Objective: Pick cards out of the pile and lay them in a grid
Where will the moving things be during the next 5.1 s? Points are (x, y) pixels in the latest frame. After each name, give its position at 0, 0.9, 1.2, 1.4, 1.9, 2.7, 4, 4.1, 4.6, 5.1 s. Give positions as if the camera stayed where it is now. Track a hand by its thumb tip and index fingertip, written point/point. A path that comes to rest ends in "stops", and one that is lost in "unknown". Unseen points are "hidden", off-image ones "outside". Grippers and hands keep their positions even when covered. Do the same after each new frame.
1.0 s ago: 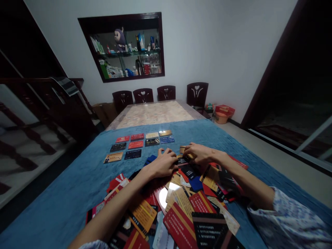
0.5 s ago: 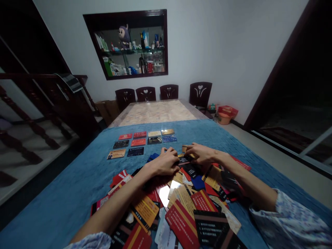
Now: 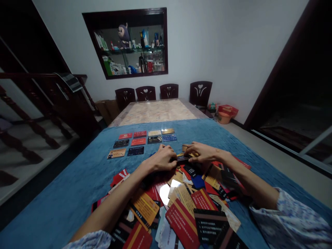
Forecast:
black card with white text: (182, 158) (174, 150) (172, 149) (170, 148) (171, 147) (170, 146) (149, 145) (148, 145) (132, 145) (123, 143)
left hand: (175, 162)/(175, 165) (166, 150)/(170, 151) (163, 149)/(167, 148) (162, 149)/(167, 143) (163, 153)/(167, 145) (164, 153)/(166, 143) (142, 152)/(146, 145) (140, 152)/(144, 145) (123, 150)/(129, 143) (115, 149)/(120, 143)
right hand: (189, 161)/(185, 159) (183, 151)/(181, 150) (180, 148)/(176, 145) (179, 148)/(175, 143) (180, 151)/(174, 142) (178, 152)/(173, 141) (157, 152)/(156, 144) (154, 151)/(154, 144) (138, 149)/(138, 142) (129, 148)/(129, 142)

